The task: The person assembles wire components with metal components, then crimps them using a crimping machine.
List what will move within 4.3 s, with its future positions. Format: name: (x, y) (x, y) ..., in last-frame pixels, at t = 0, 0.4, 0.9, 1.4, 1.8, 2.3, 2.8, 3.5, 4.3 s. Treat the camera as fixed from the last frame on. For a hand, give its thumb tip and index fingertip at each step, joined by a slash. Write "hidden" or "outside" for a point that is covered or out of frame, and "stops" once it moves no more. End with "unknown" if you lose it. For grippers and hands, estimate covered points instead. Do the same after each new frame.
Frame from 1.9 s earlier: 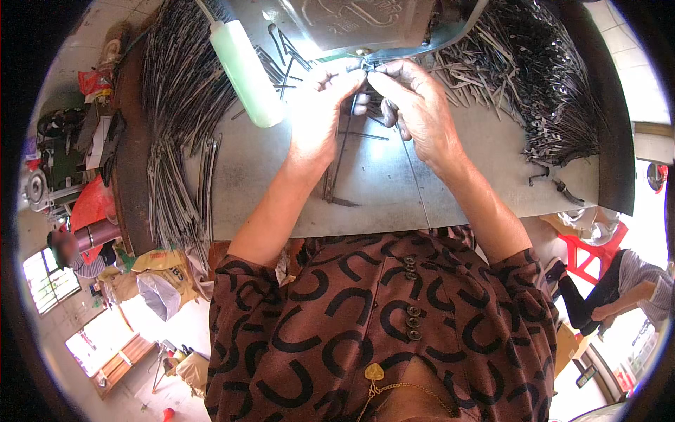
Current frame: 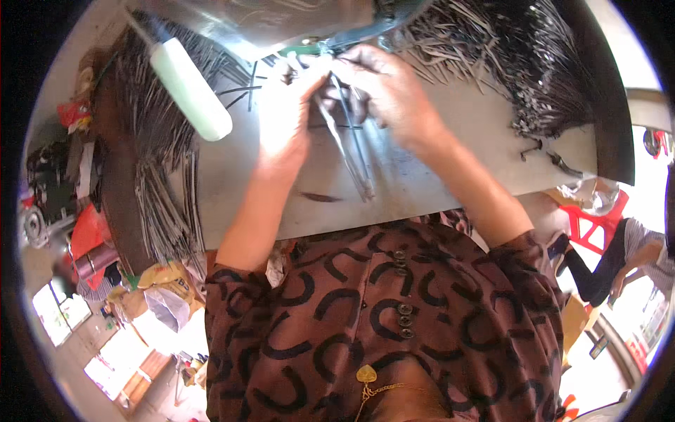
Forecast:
hinged metal rib assembly with thin wire: (344, 132) (199, 196) (195, 193) (195, 193) (195, 193) (195, 193) hidden hidden hidden
short dark metal strut: (335, 127) (335, 127) (335, 129) (317, 121) (283, 80) (313, 63) stops
short metal channel link: hidden hidden hidden (408, 92) (379, 172) (349, 68) (347, 70) (343, 71) (353, 67)
left hand: (323, 68)/(317, 60) (199, 141)/(189, 127) (320, 132)/(320, 124) (313, 128)/(317, 106) (295, 94)/(286, 78) (319, 62)/(322, 51) (315, 64)/(325, 54) (320, 70)/(328, 61) (331, 71)/(328, 65)
right hand: (338, 64)/(333, 75) (405, 76)/(404, 67) (420, 67)/(427, 63) (410, 94)/(411, 96) (394, 174)/(400, 169) (355, 81)/(355, 73) (352, 79)/(352, 70) (347, 82)/(346, 77) (360, 80)/(355, 75)

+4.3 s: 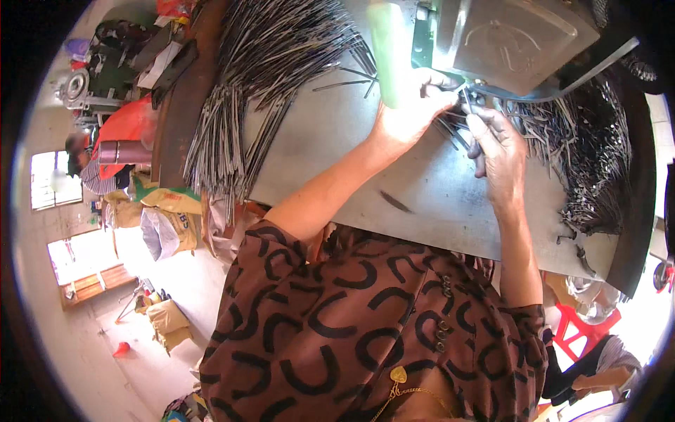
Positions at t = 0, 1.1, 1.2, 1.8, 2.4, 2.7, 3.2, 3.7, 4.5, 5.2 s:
long hinged metal rib assembly: hidden (419, 118) (397, 145) (419, 147) (406, 131) (422, 151) (416, 149) (415, 149) (418, 150) (417, 155)
left hand: (455, 103)/(452, 96) (425, 116)/(428, 100) (429, 114)/(431, 103) (450, 104)/(450, 90) (422, 98)/(415, 76) (450, 107)/(446, 86) (447, 102)/(447, 86) stops
right hand: (474, 122)/(467, 115) (463, 157)/(460, 158) (468, 149)/(463, 150) (469, 108)/(462, 111) (440, 105)/(440, 107) (470, 110)/(462, 114) (471, 104)/(462, 106) (473, 107)/(465, 108) (471, 108)/(463, 107) (466, 106)/(459, 110)

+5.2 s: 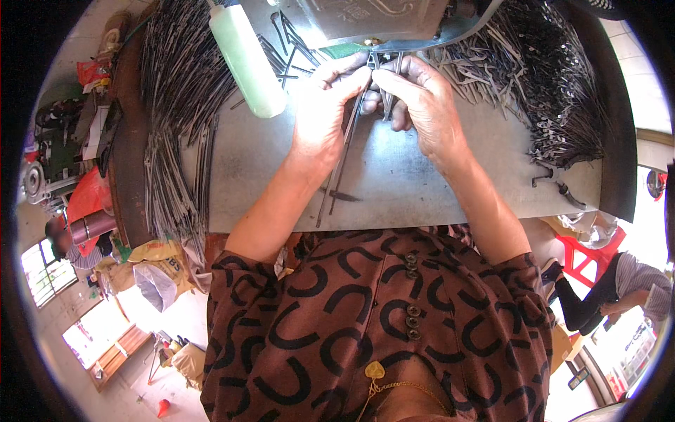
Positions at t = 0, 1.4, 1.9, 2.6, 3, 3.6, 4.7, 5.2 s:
long hinged metal rib assembly: (346, 142) (382, 129) (383, 127) (384, 131) (371, 126) (362, 131) (377, 73) (374, 56)
left hand: (365, 74)/(364, 58) (366, 70)/(365, 58) (368, 71)/(364, 56) (365, 73)/(363, 60) (368, 70)/(361, 57) (354, 114)/(350, 88) (322, 75)/(318, 57) (320, 66)/(314, 56)
right hand: (384, 73)/(378, 79) (389, 86)/(390, 93) (386, 86)/(386, 95) (385, 88)/(384, 95) (388, 82)/(387, 90) (383, 92)/(383, 94) (428, 66)/(420, 62) (436, 69)/(426, 63)

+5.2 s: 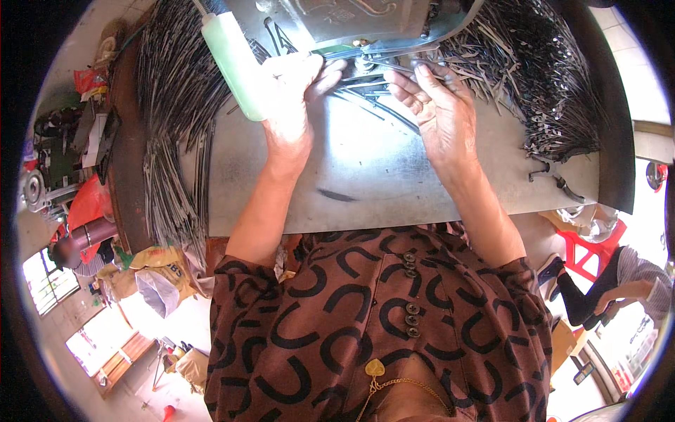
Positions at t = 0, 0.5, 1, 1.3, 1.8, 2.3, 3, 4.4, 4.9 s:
long hinged metal rib assembly: (366, 57) (365, 57) (365, 57) (365, 61) (365, 55) (563, 137) hidden hidden hidden
long hinged metal rib assembly: hidden hidden hidden hidden hidden hidden (371, 69) (369, 52) (369, 52)
left hand: (312, 69)/(307, 59) (316, 70)/(315, 62) (317, 66)/(324, 60) (321, 70)/(319, 68) (301, 65)/(304, 58) (294, 69)/(296, 58) (316, 69)/(315, 62) (323, 61)/(319, 55) (321, 58)/(322, 54)
right hand: (427, 68)/(418, 62) (428, 67)/(419, 63) (428, 66)/(416, 63) (423, 63)/(410, 63) (427, 56)/(419, 52) (567, 147)/(567, 130) (415, 88)/(406, 79) (429, 65)/(418, 55) (436, 62)/(423, 50)

